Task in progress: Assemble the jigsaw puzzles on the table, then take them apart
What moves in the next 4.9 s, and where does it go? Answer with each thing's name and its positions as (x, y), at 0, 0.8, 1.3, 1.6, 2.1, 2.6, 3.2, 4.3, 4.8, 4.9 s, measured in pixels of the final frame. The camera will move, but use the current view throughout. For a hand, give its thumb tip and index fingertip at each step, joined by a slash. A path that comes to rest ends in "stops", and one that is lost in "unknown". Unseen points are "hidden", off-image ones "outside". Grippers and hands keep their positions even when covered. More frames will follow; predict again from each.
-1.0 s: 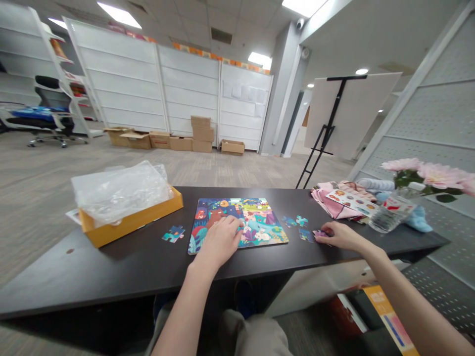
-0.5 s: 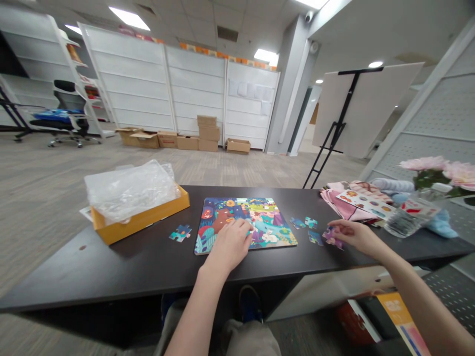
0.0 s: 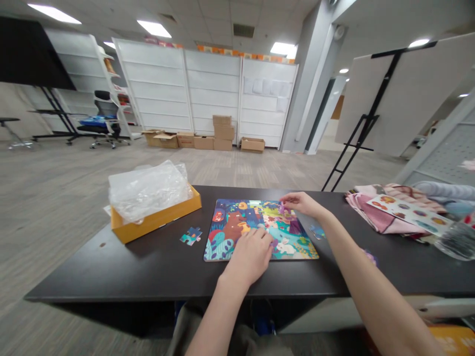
left hand: (272, 245)/(271, 247) (270, 244)/(271, 245) (265, 244)/(266, 244) (266, 244)/(267, 244) (267, 245)/(268, 245) (268, 245)/(269, 245) (268, 245)/(269, 246) (268, 247)/(269, 249) (277, 253)/(276, 251) (285, 259)/(285, 252)

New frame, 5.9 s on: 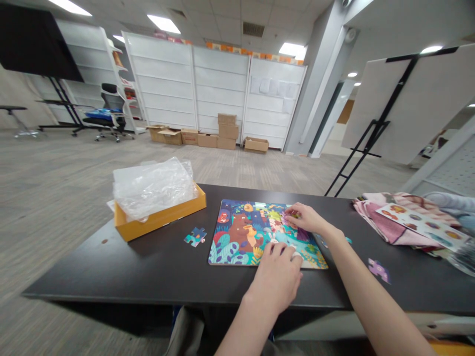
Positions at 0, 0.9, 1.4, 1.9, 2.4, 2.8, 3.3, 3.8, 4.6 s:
left hand: (302, 274)/(302, 264) (300, 266)/(301, 260) stops

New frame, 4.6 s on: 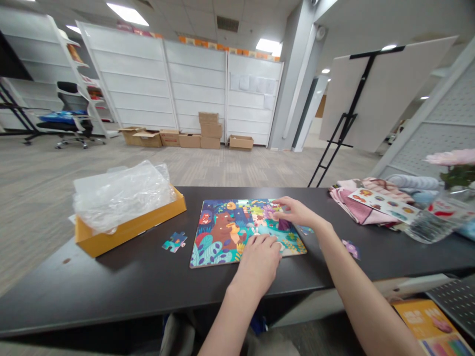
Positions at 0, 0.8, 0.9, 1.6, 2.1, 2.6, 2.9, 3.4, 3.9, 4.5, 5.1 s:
purple jigsaw piece: (350, 248) (351, 245) (343, 237) (281, 205) (280, 209) stops
blue jigsaw piece: (305, 230) (305, 230) (305, 230) (305, 230) (305, 230) (305, 230) (305, 230) (304, 226) (301, 215) stops
dark blue jigsaw piece: hidden (325, 244) (325, 244) (325, 244) (325, 244) (325, 244) (325, 244) (325, 244) (325, 244) (326, 242) (299, 203)
right hand: (274, 214)/(271, 205) (352, 253)/(359, 246) (342, 238)/(350, 236) (277, 207)/(281, 206) (276, 209)/(279, 206) (295, 207)/(301, 208) (308, 227)/(310, 219) (308, 233)/(305, 223) (297, 212)/(299, 212) (331, 246)/(326, 238) (301, 204)/(303, 202)

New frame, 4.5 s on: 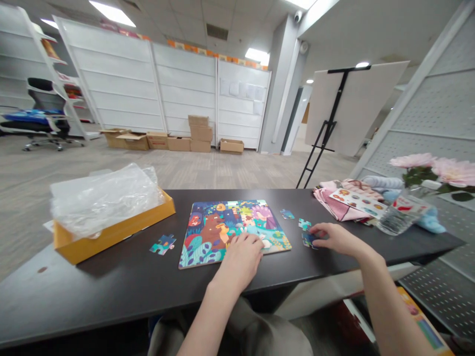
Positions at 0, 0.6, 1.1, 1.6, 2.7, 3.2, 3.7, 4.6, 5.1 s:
dark blue jigsaw piece: (308, 238) (283, 203) (264, 200) stops
teal jigsaw piece: (304, 224) (304, 224) hidden hidden hidden (303, 223) (291, 208) (249, 212) (248, 210)
right hand: (314, 242)/(309, 235) (285, 204)/(288, 202) (261, 197)/(263, 197) (259, 202)/(260, 198) (265, 203)/(265, 204) (304, 228)/(304, 223) (291, 209)/(294, 207) (250, 212)/(244, 206) (249, 214)/(243, 208)

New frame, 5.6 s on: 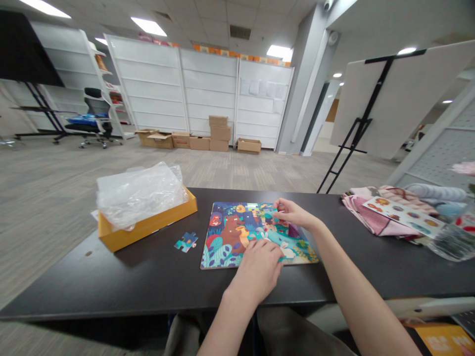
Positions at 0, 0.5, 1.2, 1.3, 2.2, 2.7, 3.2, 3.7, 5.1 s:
blue jigsaw piece: hidden hidden hidden hidden hidden (309, 219) (291, 202) (279, 205) (270, 208)
right hand: (270, 216)/(275, 209) (274, 212)/(271, 197) (267, 221)/(274, 217) (268, 223)/(273, 218) (273, 219)/(273, 219) (309, 227)/(308, 219) (293, 204)/(294, 202) (277, 204)/(275, 203) (270, 210)/(267, 207)

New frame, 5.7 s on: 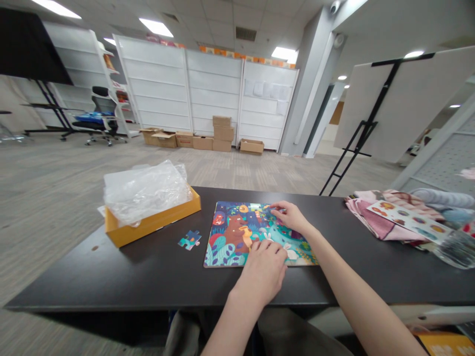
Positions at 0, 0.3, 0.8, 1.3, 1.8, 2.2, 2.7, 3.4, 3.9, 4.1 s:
blue jigsaw piece: (269, 209) (270, 210) (269, 209) (270, 209) (270, 209) (273, 208) (265, 197) (254, 203) stops
right hand: (272, 212)/(269, 210) (271, 216)/(270, 211) (271, 219)/(268, 210) (272, 218)/(269, 211) (273, 218)/(268, 209) (273, 213)/(270, 206) (264, 199)/(262, 190) (255, 204)/(250, 202) (256, 206)/(252, 203) (255, 202)/(254, 203)

